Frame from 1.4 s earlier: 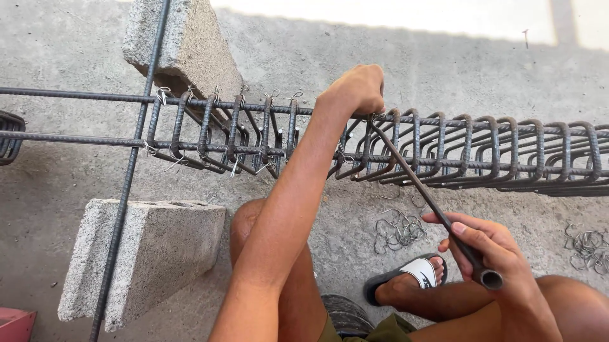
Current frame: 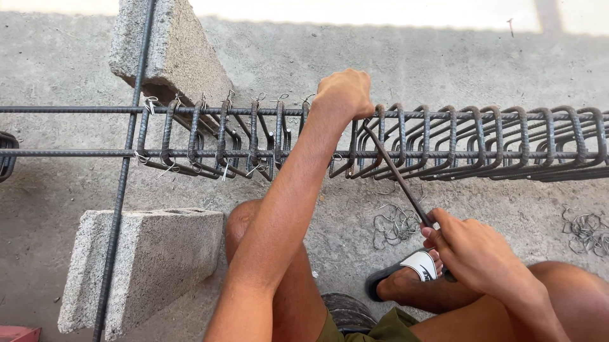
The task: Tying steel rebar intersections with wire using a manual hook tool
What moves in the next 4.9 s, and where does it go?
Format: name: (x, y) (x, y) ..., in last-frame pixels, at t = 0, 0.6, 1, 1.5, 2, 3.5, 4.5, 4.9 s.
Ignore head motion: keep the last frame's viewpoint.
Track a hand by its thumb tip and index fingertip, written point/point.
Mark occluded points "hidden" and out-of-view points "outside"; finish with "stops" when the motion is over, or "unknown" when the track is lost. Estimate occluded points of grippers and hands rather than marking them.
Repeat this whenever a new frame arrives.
steel rebar tying hook tool: (411, 198) (415, 189) (398, 192) (392, 191) (387, 189) (402, 189) (396, 190) (365, 169)
left hand: (356, 111)/(350, 107) (370, 106)/(358, 105) (366, 96)/(357, 100) (362, 94)/(355, 102) (355, 89)/(355, 100) (358, 111)/(347, 100) (374, 109)/(348, 100) (362, 67)/(353, 77)
right hand: (427, 233)/(437, 235) (429, 226)/(445, 238) (403, 228)/(415, 243) (396, 222)/(399, 243) (395, 219)/(390, 236) (402, 224)/(395, 237) (398, 223)/(390, 238) (361, 201)/(346, 205)

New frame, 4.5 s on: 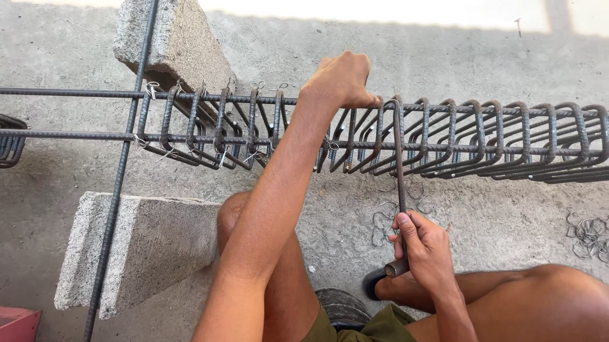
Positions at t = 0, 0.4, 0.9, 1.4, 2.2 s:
steel rebar tying hook tool: (401, 185) (369, 163) (349, 161) (358, 159) (370, 157)
left hand: (380, 105)/(354, 96) (368, 63)/(359, 72) (354, 27)/(351, 39) (349, 31)/(348, 36) (344, 32)/(343, 39)
right hand: (401, 218)/(393, 232) (365, 194)/(350, 198) (344, 193)/(337, 200) (351, 192)/(343, 198) (366, 185)/(353, 194)

